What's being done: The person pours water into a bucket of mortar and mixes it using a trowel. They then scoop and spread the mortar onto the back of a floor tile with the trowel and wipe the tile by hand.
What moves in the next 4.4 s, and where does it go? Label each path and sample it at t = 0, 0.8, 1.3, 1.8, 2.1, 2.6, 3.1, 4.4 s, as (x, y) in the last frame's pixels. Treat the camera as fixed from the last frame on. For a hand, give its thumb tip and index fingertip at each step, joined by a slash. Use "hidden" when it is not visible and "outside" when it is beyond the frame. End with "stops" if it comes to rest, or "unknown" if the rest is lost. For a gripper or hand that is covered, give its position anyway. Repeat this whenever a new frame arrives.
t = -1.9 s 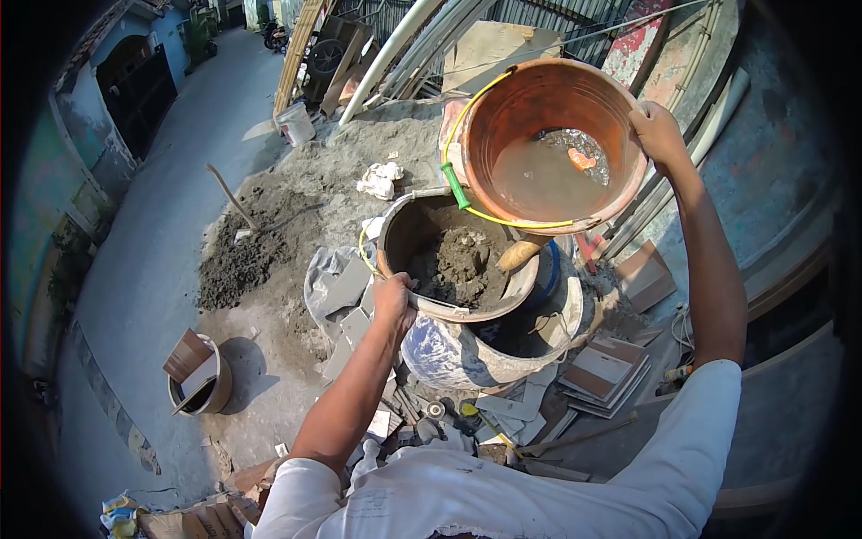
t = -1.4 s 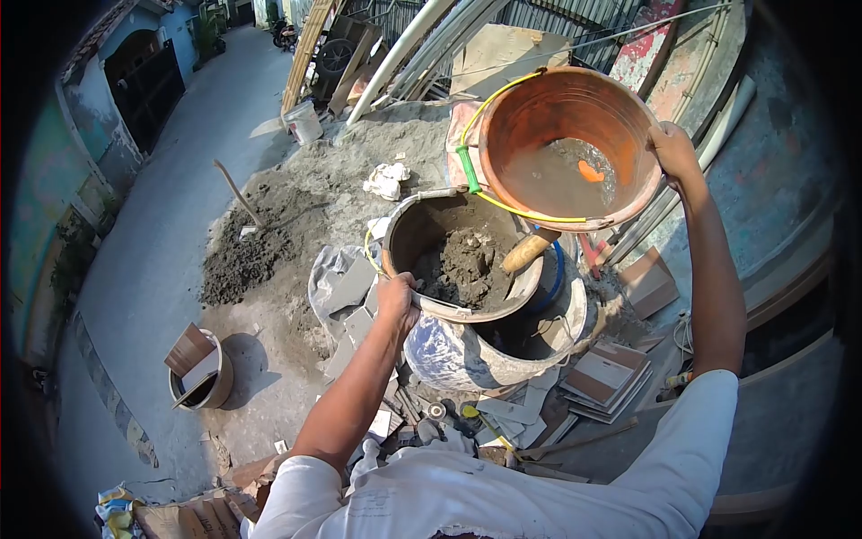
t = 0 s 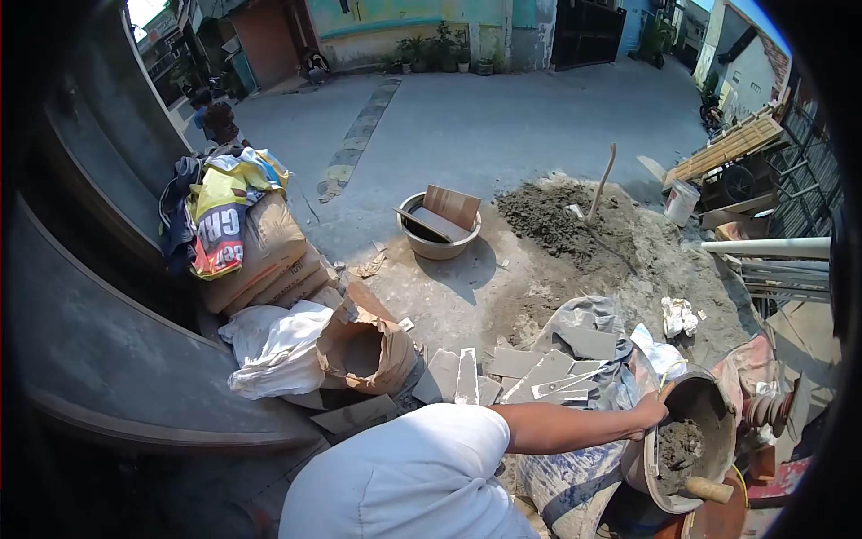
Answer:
cement-stained mortar bucket: (687, 442) (685, 437) (680, 433) (510, 440) (338, 462) outside outside (118, 510)
trowel with wooden handle: (694, 485) (692, 481) (633, 488) (540, 483) (365, 472) outside outside (111, 495)
left hand: (663, 415)/(664, 407) (663, 409)/(671, 383) (659, 416)/(663, 397) (469, 446)/(477, 420) (316, 487)/(312, 469) outside outside (128, 528)/(131, 532)
right hand: (734, 503)/(730, 497) (690, 448)/(681, 439) (675, 442)/(664, 433) (569, 421)/(553, 414) (389, 431)/(381, 440) (219, 529)/(229, 531) outside (104, 486)/(109, 488)

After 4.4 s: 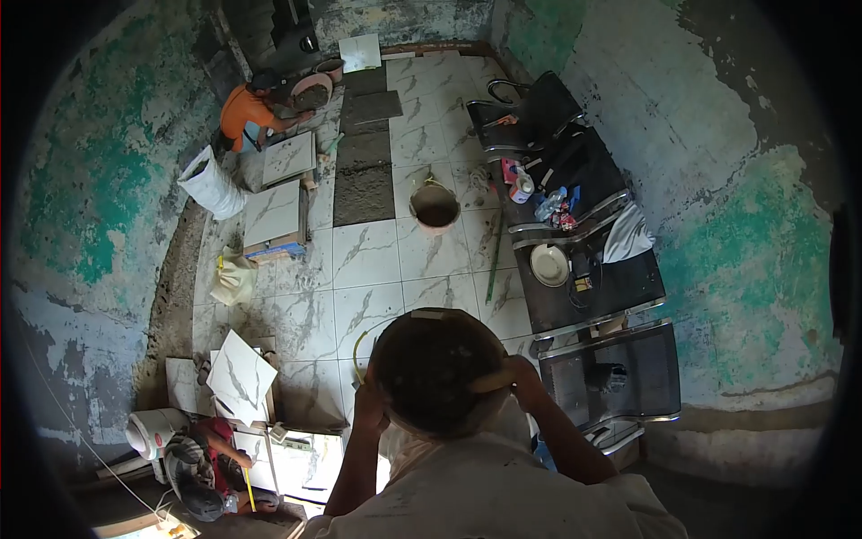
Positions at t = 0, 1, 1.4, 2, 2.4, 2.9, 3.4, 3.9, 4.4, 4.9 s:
cement-stained mortar bucket: (439, 373) (418, 53) (430, 43) (406, 23) (386, 32) (395, 80) (412, 123) (414, 125) (405, 115) (406, 114)
trowel with wooden handle: (480, 384) (442, 62) (450, 50) (422, 19) (392, 27) (392, 75) (408, 117) (413, 118) (394, 112) (397, 113)
left hand: (390, 390)/(382, 360) (380, 62)/(368, 57) (396, 47)/(394, 50) (396, 26)/(387, 28) (391, 36)/(379, 41) (410, 80)/(404, 89) (430, 123)/(428, 131) (428, 127)/(423, 134) (416, 117)/(413, 123) (414, 116)/(411, 124)
right hand: (506, 367)/(500, 362) (453, 42)/(451, 54) (461, 33)/(458, 43) (424, 15)/(424, 19) (386, 23)/(389, 27) (384, 74)/(380, 80) (402, 114)/(395, 121) (409, 117)/(407, 117) (397, 108)/(395, 109) (396, 105)/(394, 106)

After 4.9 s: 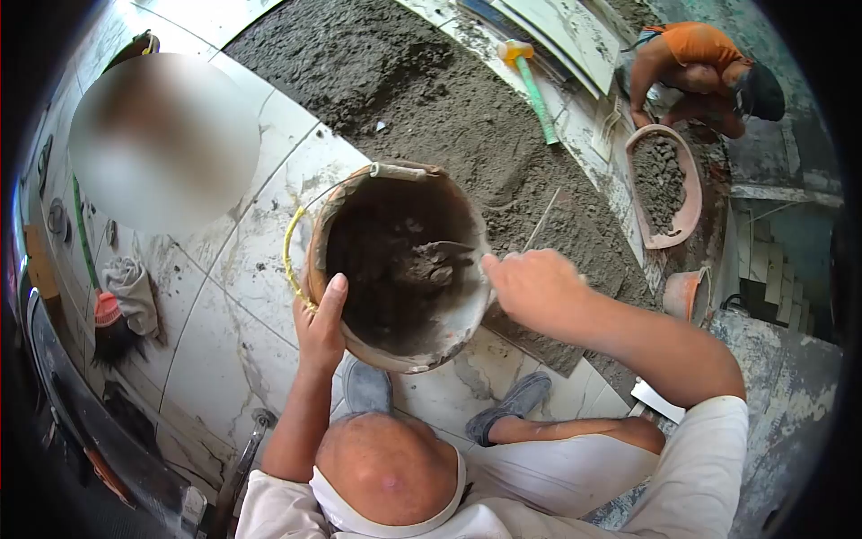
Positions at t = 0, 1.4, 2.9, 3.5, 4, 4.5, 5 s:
cement-stained mortar bucket: (399, 265) (386, 269) (392, 267) (428, 298) (415, 295) (427, 306) (423, 303)
trowel with wooden handle: (465, 255) (440, 295) (421, 290) (530, 317) (460, 372) (439, 408) (504, 327)
left hand: (340, 275)/(328, 237) (330, 276)/(320, 231) (328, 249)/(332, 215) (394, 323)/(399, 259) (356, 315)/(345, 256) (370, 331)/(368, 270) (386, 336)/(385, 270)
right hand: (508, 286)/(507, 274) (470, 335)/(473, 318) (452, 321)/(454, 307) (503, 314)/(509, 312) (441, 380)/(450, 377) (419, 393)/(423, 392) (529, 364)/(539, 352)

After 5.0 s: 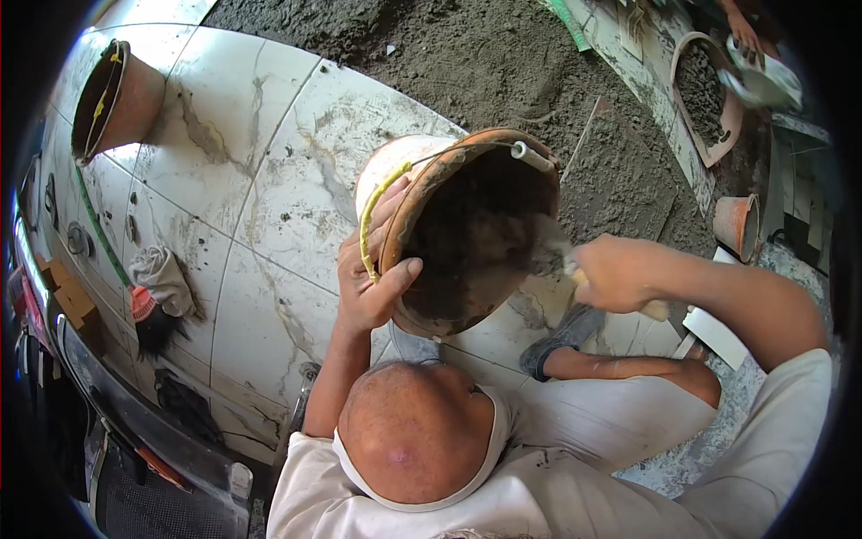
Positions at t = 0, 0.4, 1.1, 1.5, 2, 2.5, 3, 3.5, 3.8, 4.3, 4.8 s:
cement-stained mortar bucket: (459, 230) (445, 226) (438, 224) (435, 219) (449, 218) (453, 213) (465, 249) (446, 235) (439, 221) (417, 213) (369, 191)
trowel with wooden handle: (556, 252) (530, 334) (437, 293) (521, 211) (522, 237) (506, 237) (554, 301) (457, 333) (488, 315) (465, 228) (467, 222)
left hand: (419, 274)/(410, 196) (397, 263)/(389, 199) (351, 265)/(338, 207) (351, 247)/(342, 200) (371, 224)/(359, 173) (374, 217)/(363, 168) (424, 267)/(426, 212) (361, 256)/(352, 204) (372, 255)/(365, 205) (350, 232)/(338, 183) (272, 200)/(267, 177)
right hand: (587, 295)/(597, 280) (514, 341)/(525, 343) (432, 256)/(438, 267) (542, 266)/(547, 252) (571, 285)/(572, 275) (542, 281)/(545, 271) (520, 300)/(529, 300) (444, 311)/(441, 315) (473, 331)/(471, 330) (494, 260)/(495, 247) (517, 256)/(518, 238)

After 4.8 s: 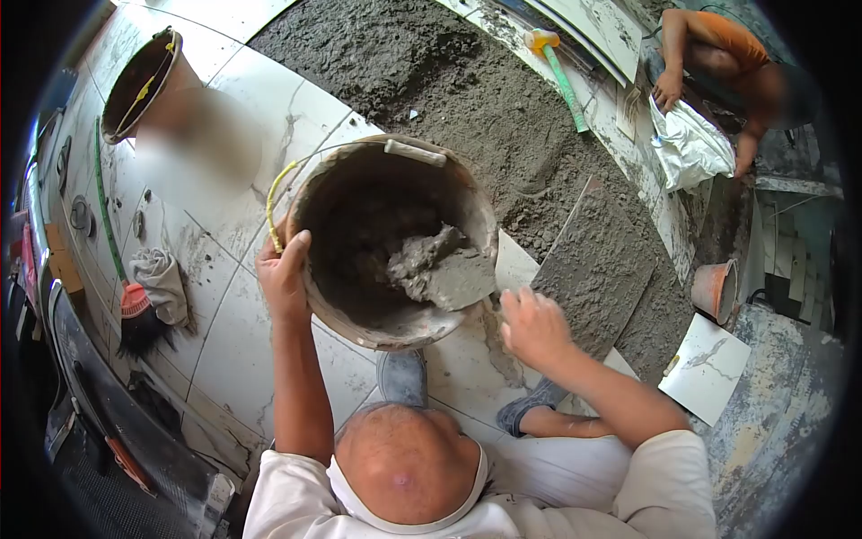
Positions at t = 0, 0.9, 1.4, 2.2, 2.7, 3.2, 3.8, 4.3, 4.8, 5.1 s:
cement-stained mortar bucket: (389, 243) (374, 238) (373, 239) (381, 239) (391, 240) (435, 257) (436, 262) stops
trowel with wooden handle: (467, 282) (528, 338) (462, 290) (467, 272) (571, 287) (517, 332) (490, 314) (497, 264) (491, 278) (499, 271)
left hand: (304, 234)/(300, 212) (281, 222)/(279, 212) (281, 225)/(279, 218) (284, 224)/(284, 225) (298, 220)/(293, 213) (369, 233)/(358, 231) (382, 249)/(368, 249) (371, 263)/(360, 261) (370, 257)/(357, 254) (372, 256)/(358, 253)
right hand: (508, 314)/(510, 299) (546, 349)/(550, 342) (491, 318)/(503, 344) (490, 308)/(499, 307) (595, 337)/(608, 327) (538, 365)/(556, 359) (524, 344)/(534, 332) (525, 309)/(531, 292) (514, 325)/(540, 325) (515, 281)/(539, 280)

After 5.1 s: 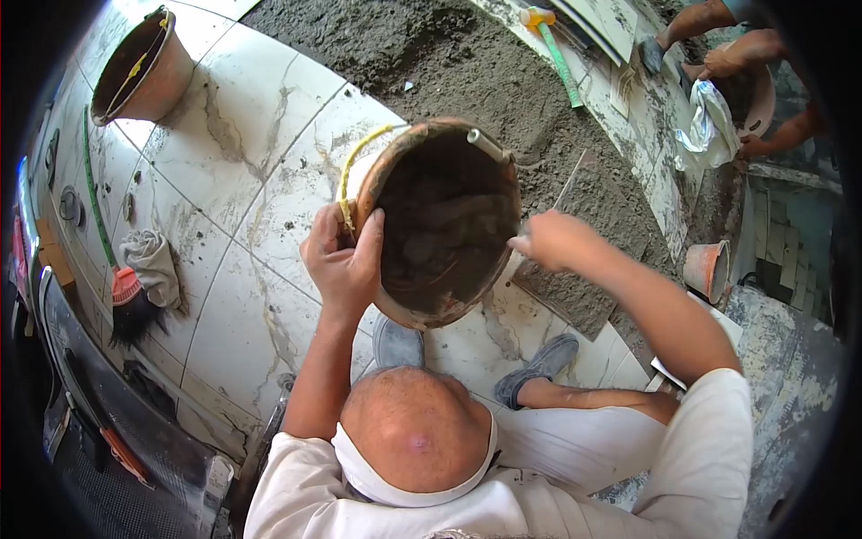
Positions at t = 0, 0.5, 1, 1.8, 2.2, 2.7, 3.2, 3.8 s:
cement-stained mortar bucket: (434, 222) (441, 233) (423, 220) (419, 218) (421, 217) (399, 220) (373, 221) (423, 213)
trowel with wooden handle: (498, 236) (500, 235) (440, 263) (474, 220) (432, 272) (476, 294) (618, 287) (620, 274)
left hand: (374, 215)/(360, 212) (405, 227)/(388, 224) (355, 221)/(344, 222) (359, 225)/(348, 229) (348, 228)/(339, 231) (296, 234)/(297, 234) (281, 231)/(281, 231) (329, 221)/(317, 215)
right hand: (515, 245)/(538, 246) (537, 261)/(538, 253) (461, 305)/(473, 295) (511, 259)/(520, 244) (453, 314)/(464, 310) (510, 346)/(517, 344) (595, 322)/(605, 322) (608, 309)/(619, 311)

